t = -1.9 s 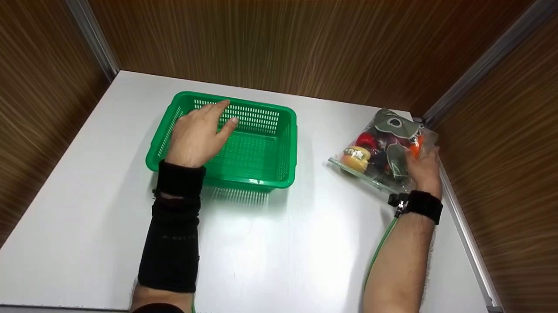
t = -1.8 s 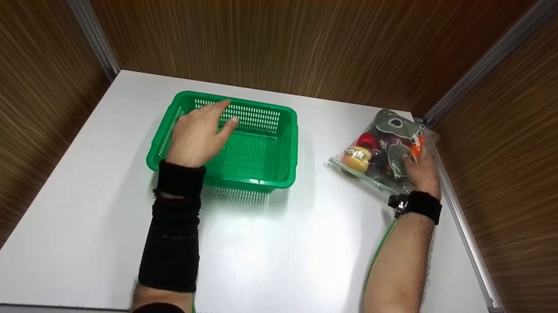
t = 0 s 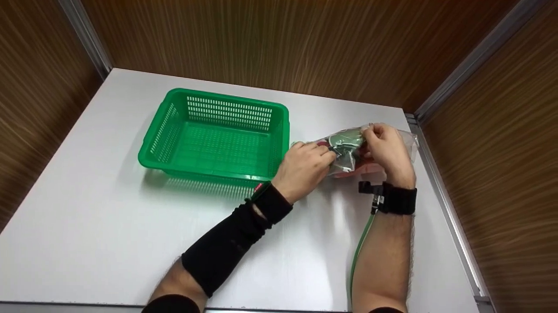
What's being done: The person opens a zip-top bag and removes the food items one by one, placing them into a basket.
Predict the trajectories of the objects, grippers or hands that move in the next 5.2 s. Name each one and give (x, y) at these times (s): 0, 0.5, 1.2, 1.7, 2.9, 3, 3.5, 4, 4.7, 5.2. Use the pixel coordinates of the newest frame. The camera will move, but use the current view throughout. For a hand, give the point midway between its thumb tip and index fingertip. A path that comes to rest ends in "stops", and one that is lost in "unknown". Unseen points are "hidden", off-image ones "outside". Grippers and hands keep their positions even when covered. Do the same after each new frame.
clear zip-top bag: hidden (352, 153) (354, 152) (359, 153) (374, 153) (374, 153) (370, 155) (365, 171) (349, 179) (353, 172)
yellow-pink peach: hidden hidden hidden hidden (345, 167) (347, 168) (347, 178) (341, 180) (333, 182) hidden

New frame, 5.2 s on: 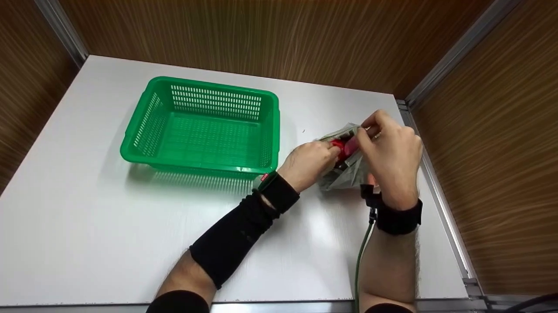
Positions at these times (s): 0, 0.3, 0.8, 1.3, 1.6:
yellow-pink peach: hidden hidden hidden (337, 151) (309, 136)
left hand: (338, 155) (327, 155) (326, 158) (343, 153) (323, 139)
right hand: (369, 127) (360, 132) (357, 136) (366, 129) (366, 129)

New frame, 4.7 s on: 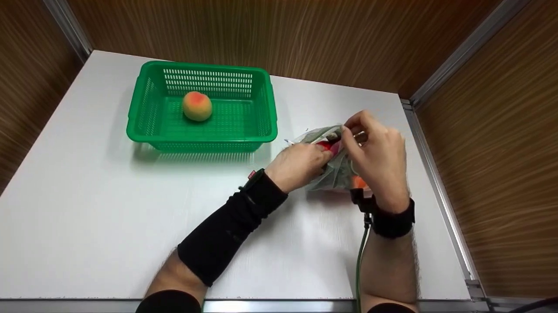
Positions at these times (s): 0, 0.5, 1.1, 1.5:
dark purple eggplant: hidden hidden (326, 157) (309, 134)
left hand: (326, 161) (324, 162) (322, 156) (314, 136)

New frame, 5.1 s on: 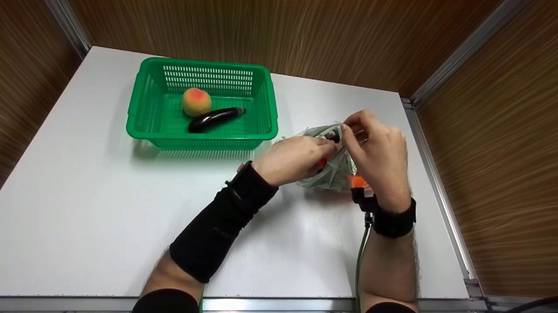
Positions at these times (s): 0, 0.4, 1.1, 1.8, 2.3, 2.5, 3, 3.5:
dark purple eggplant: (331, 136) (328, 139) (323, 144) stops
left hand: (330, 158) (335, 154) (327, 160) (323, 165) (323, 163) (333, 166) (340, 170) (325, 166)
right hand: (350, 125) (343, 131) (336, 136) (338, 135) (344, 133) (344, 132) (342, 133) (348, 131)

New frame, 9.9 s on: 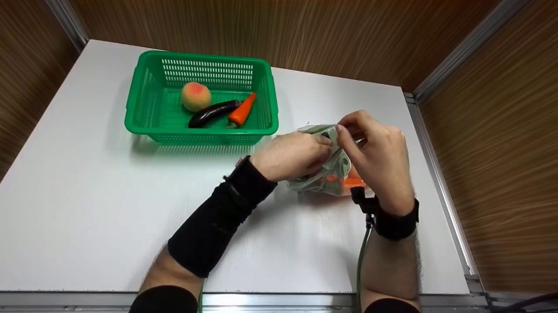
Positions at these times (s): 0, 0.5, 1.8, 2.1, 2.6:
left hand: (327, 161) (332, 161) (321, 152) (322, 144) (318, 140)

